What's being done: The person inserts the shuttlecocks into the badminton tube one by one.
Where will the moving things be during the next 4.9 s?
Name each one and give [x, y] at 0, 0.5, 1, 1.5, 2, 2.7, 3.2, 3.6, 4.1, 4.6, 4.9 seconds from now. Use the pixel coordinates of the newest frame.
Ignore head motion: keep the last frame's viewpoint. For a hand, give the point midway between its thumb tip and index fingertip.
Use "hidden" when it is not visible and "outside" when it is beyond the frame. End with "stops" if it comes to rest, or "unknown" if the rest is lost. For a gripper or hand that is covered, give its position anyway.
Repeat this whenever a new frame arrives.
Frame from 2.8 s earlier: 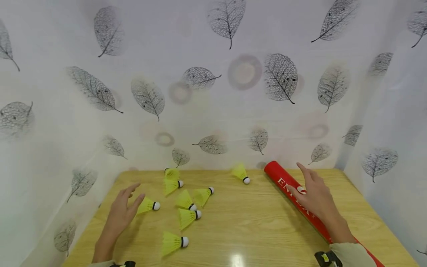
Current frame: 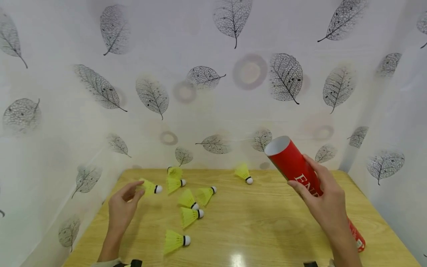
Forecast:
red badminton tube: [312, 190] [310, 192] [306, 193] [304, 195] stops
yellow shuttlecock: [151, 188] [161, 176] [174, 166] [199, 153] [229, 152] [256, 156] [258, 157] stops
left hand: [143, 187] [151, 176] [164, 166] [188, 154] [218, 152] [248, 157] [259, 167] [259, 170] [256, 172] [228, 180] [212, 193]
right hand: [298, 170] [296, 173] [291, 175] [288, 177] [285, 178] stops

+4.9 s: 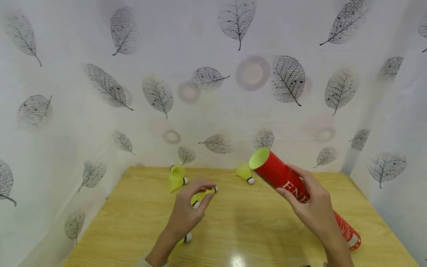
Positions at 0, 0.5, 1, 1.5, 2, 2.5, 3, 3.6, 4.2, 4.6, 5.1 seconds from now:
red badminton tube: [304, 197] [304, 197] [305, 196] [306, 197] [306, 198] [306, 198] [305, 199] [301, 199] [294, 201] [289, 202] [287, 203]
yellow shuttlecock: [259, 159] [259, 159] [261, 158] [261, 158] [261, 159] [260, 159] [258, 160] [254, 162] [245, 166] hidden hidden
yellow shuttlecock: [184, 239] [184, 239] [184, 239] [185, 240] [188, 239] [205, 215] [218, 191] [219, 171] [223, 161] [235, 165] [235, 166]
left hand: [214, 190] [195, 213] [178, 228] [179, 232] [181, 232] [191, 209] [203, 188] [207, 172] [209, 168] [217, 172] [230, 178]
right hand: [284, 178] [283, 178] [286, 177] [285, 178] [285, 179] [285, 179] [283, 180] [279, 181] [269, 185] [262, 187] [258, 187]

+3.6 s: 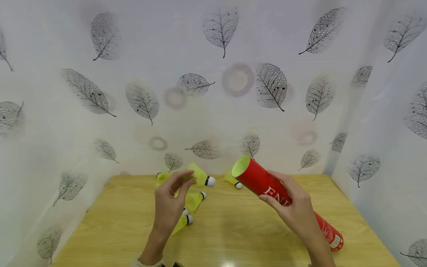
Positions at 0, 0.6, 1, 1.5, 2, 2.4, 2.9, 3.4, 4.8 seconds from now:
red badminton tube: [287, 202] [280, 204] [276, 205] stops
yellow shuttlecock: [241, 166] [231, 171] hidden hidden hidden hidden hidden hidden hidden
yellow shuttlecock: [202, 177] [203, 169] [214, 172] [219, 173] [222, 174] [222, 174] [222, 177] [224, 176] [221, 177]
left hand: [193, 178] [195, 174] [203, 178] [217, 184] [222, 185] [222, 186] [211, 186] [190, 194] [180, 218]
right hand: [265, 185] [256, 189] [249, 191] stops

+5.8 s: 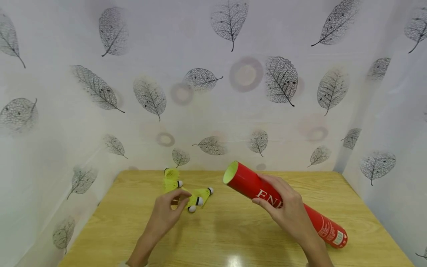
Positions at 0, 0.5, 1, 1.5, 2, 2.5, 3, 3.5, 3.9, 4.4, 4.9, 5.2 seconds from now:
red badminton tube: [285, 203] [284, 202] [283, 203] [283, 203] [282, 203] [281, 204] [283, 204] [286, 202] [289, 201] [294, 200] [301, 200] [300, 200]
yellow shuttlecock: [193, 200] [199, 178] [210, 166] [224, 165] [227, 168] [227, 168] [229, 167] [234, 167] [237, 164] [244, 161] [253, 157] [252, 157]
left hand: [190, 199] [192, 181] [201, 170] [213, 172] [221, 177] [226, 180] [227, 182] [212, 173] [204, 176] [201, 184] [206, 192] [204, 191]
right hand: [256, 188] [258, 187] [258, 188] [256, 188] [253, 189] [252, 189] [253, 189] [258, 186] [262, 183] [269, 181] [278, 178] [277, 178]

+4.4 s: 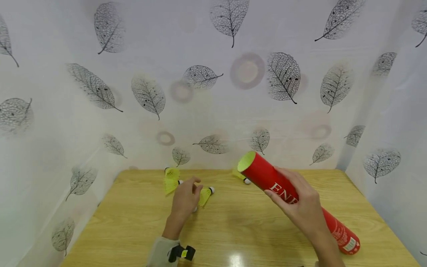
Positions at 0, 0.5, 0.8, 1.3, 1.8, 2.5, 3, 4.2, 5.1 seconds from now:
red badminton tube: [298, 201] [304, 200] [304, 200] [303, 201] [301, 201] [293, 203] [286, 204] [284, 205] [288, 204]
yellow shuttlecock: [246, 162] [255, 158] [254, 158] [252, 160] [249, 161] [239, 166] hidden hidden hidden
yellow shuttlecock: [206, 194] [208, 190] [208, 190] [210, 182] [206, 173] [199, 165] [202, 165] [217, 169] [227, 169]
left hand: [202, 184] [206, 192] [205, 191] [206, 183] [205, 175] [199, 171] [205, 174] [225, 183] [218, 179]
right hand: [272, 181] [280, 178] [279, 178] [277, 179] [274, 180] [264, 184] [255, 188] [252, 190] [257, 187]

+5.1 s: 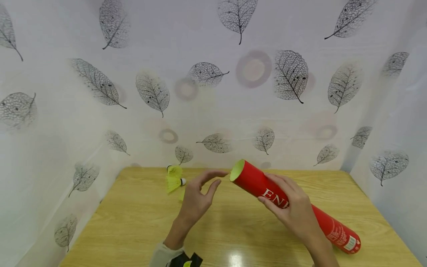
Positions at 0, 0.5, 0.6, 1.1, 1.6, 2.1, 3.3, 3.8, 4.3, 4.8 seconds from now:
yellow shuttlecock: [182, 197] [182, 197] [182, 197] [182, 197] [192, 200] [197, 196] hidden hidden hidden [230, 177]
left hand: [223, 179] [206, 176] [203, 176] [194, 185] [194, 188] [195, 185] [196, 169] [201, 169] [212, 174] [222, 180]
right hand: [262, 188] [265, 187] [265, 186] [267, 186] [265, 186] [266, 186] [263, 187] [259, 189] [256, 191] [254, 192]

